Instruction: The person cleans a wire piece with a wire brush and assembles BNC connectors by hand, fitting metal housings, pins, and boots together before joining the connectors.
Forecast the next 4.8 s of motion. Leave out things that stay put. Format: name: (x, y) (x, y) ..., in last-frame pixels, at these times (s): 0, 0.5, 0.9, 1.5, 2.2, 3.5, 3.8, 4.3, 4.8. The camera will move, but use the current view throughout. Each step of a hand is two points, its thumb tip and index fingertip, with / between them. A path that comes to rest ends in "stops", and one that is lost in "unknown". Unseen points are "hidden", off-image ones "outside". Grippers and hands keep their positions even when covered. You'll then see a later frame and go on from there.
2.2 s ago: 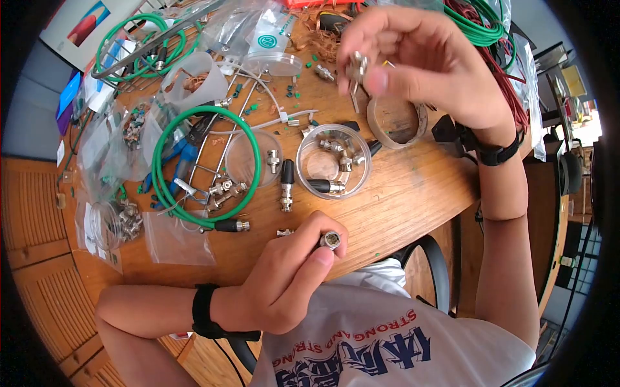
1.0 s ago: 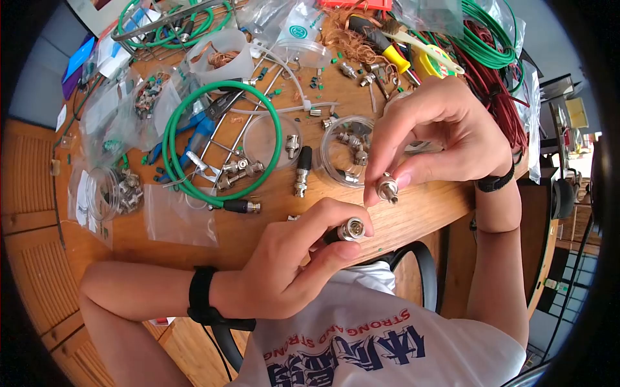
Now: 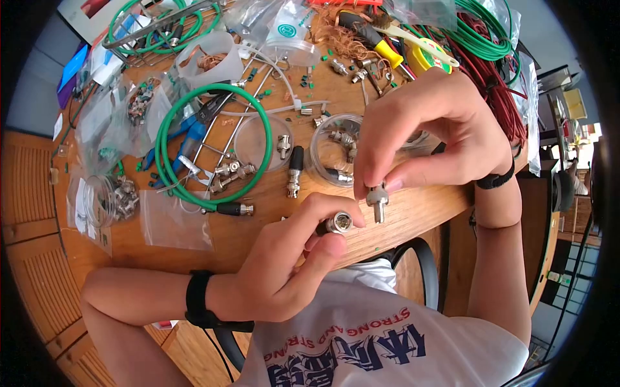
BNC connector with black boot and green cable stub: (334, 223) (342, 235) (340, 227) (329, 221) (324, 225) (321, 219) (321, 223) (327, 224) (328, 227)
silver BNC connector housing: (377, 199) (375, 225) (365, 223) (355, 205) (354, 210) (352, 204) (348, 214) (370, 202) (364, 213)
left hand: (339, 238)/(352, 218) (335, 245)/(360, 216) (340, 238)/(359, 207) (333, 228)/(339, 215) (337, 227)/(339, 218) (336, 222)/(337, 216) (339, 227)/(342, 218) (343, 231)/(348, 221) (346, 230)/(349, 224)
right hand: (389, 193)/(386, 175) (386, 237)/(386, 217) (375, 235)/(378, 219) (371, 213)/(365, 194) (362, 243)/(371, 193) (358, 227)/(367, 192) (353, 217)/(377, 201) (380, 219)/(388, 191) (372, 228)/(381, 202)

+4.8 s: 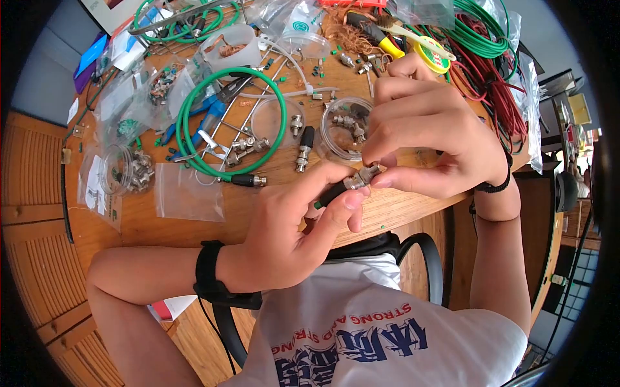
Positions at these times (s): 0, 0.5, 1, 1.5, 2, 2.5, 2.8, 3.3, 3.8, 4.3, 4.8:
BNC connector with black boot and green cable stub: (336, 191) (333, 186) (338, 190) (337, 197) (333, 181) (367, 252) (342, 226) (267, 148) (236, 158) (270, 179) (255, 181)
silver BNC connector housing: (369, 173) (361, 173) (384, 162) (370, 183) (366, 163) (389, 253) (381, 295) (267, 107) (236, 129) (288, 164) (266, 164)
black-booted BNC connector with metal adapter: hidden hidden hidden hidden hidden (310, 196) (310, 196) (326, 164) (334, 150) (330, 179) (336, 175)
left hand: (353, 191)/(355, 190) (347, 189)/(348, 173) (355, 197)/(349, 178) (352, 203)/(353, 193) (346, 179)/(360, 187) (366, 256)/(362, 261) (365, 298)/(361, 289) (332, 179)/(300, 157) (303, 169)/(261, 163) (293, 187)/(278, 193) (291, 184)/(270, 194)
right hand: (377, 187)/(384, 164) (364, 197)/(377, 163) (385, 185)/(401, 155) (372, 200)/(393, 172) (375, 199)/(384, 150) (362, 152)/(382, 134) (354, 217)/(348, 182) (358, 175)/(361, 153) (353, 160)/(358, 134) (345, 182)/(334, 156) (347, 185)/(338, 156)

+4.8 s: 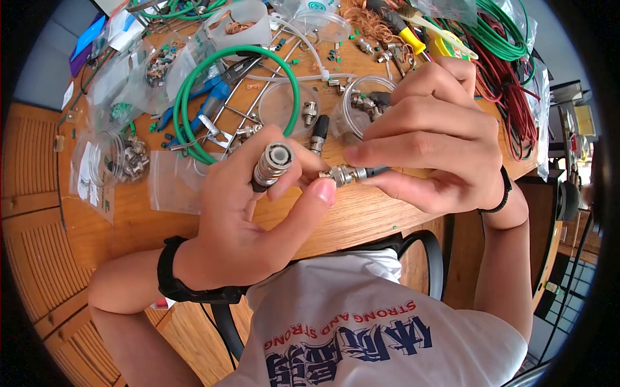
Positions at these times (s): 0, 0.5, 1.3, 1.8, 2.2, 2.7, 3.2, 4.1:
BNC connector with black boot and green cable stub: (263, 177) (268, 176) (270, 177) (300, 167) (279, 161) (249, 162) (259, 161) (240, 290)
silver BNC connector housing: (277, 158) (282, 154) (278, 156) (303, 152) (284, 130) (257, 129) (269, 133) (221, 298)
black-booted BNC connector with metal adapter: (355, 173) (358, 170) (350, 173) (403, 88) (384, 88) (349, 189) hidden hidden
left hand: (304, 181)/(281, 193) (313, 181)/(285, 196) (317, 173)/(292, 190) (293, 152)/(298, 197) (260, 126)/(285, 186) (229, 125)/(250, 188) (239, 126)/(256, 190) (261, 355)/(266, 158)
right hand: (370, 187)/(362, 154) (366, 191)/(361, 152) (371, 179)/(372, 157) (414, 99)/(414, 85) (402, 96)/(400, 81) (378, 201)/(373, 187) (363, 184)/(333, 155) (282, 281)/(304, 241)

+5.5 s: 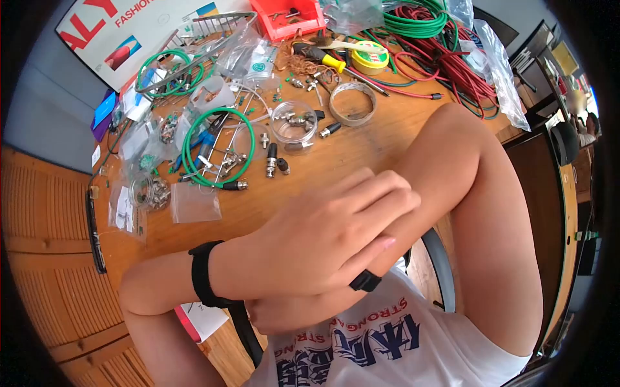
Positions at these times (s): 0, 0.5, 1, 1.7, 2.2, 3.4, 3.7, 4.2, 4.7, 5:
BNC connector with black boot and green cable stub: hidden hidden (284, 183) (283, 208) hidden hidden hidden hidden hidden hidden
silver BNC connector housing: hidden (290, 232) (284, 172) (288, 190) (291, 189) (292, 189) (292, 193) (292, 193) (273, 187) (286, 193)
left hand: (389, 236)/(410, 209) (277, 198)/(296, 188) (282, 187)/(291, 171) (283, 202)/(299, 208) (283, 199)/(292, 210) (285, 201)/(294, 211) (284, 201)/(296, 211) (284, 201)/(294, 212) (268, 191)/(282, 201) (279, 197)/(290, 208)
right hand: (282, 315)/(280, 308) (294, 254)/(312, 239) (281, 199)/(302, 196) (293, 297)/(296, 294) (384, 278)/(376, 281) (521, 213)/(527, 210) (330, 206)/(339, 225) (447, 287)/(452, 297) (311, 134)/(318, 131) (336, 79)/(337, 74)

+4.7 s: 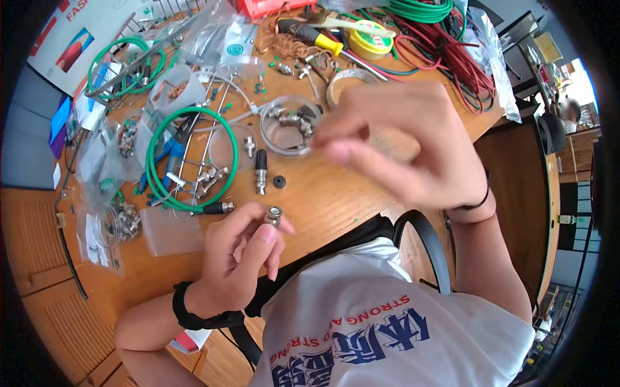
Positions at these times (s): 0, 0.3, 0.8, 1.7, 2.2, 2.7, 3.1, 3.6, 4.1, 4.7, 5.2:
silver BNC connector housing: (273, 215) (288, 218) (294, 222) (293, 221) (287, 212) (273, 199) (276, 203) stops
left hand: (269, 223)/(286, 229) (282, 226)/(294, 234) (290, 230)/(298, 236) (288, 230)/(296, 233) (280, 222)/(292, 226) (267, 211)/(287, 219) (271, 213)/(288, 222) stops
right hand: (337, 157)/(343, 151) (344, 67)/(343, 60) (322, 71)/(328, 65) (321, 71)/(316, 61) (313, 60)/(318, 53) (350, 323)/(361, 310) (288, 230)/(276, 229) (265, 214)/(254, 213) (264, 222)/(252, 220) (272, 236)/(259, 232) (276, 241)/(261, 237)

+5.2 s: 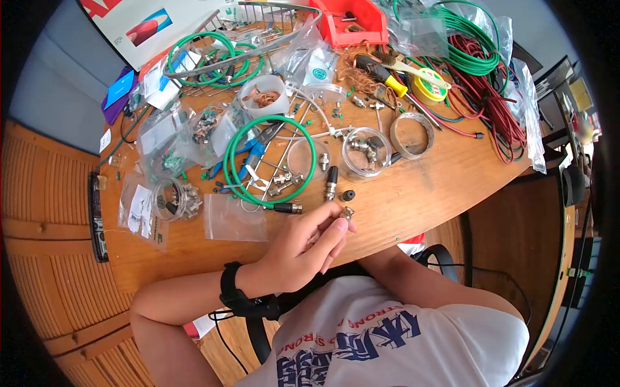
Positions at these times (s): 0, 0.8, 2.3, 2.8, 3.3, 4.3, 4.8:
silver BNC connector housing: (347, 213) (347, 213) (348, 216) (345, 213) (344, 217) (330, 198) (334, 201)
left hand: (343, 221)/(352, 231) (342, 221)/(351, 232) (347, 223)/(352, 233) (343, 220)/(350, 230) (341, 222)/(349, 231) (327, 202)/(340, 212) (331, 205)/(343, 216)
right hand: (317, 249)/(304, 242) (317, 251)/(303, 244) (336, 262)/(319, 252) (394, 293)/(373, 287) (410, 101)/(398, 84) (323, 355)/(317, 341) outside/(274, 373)

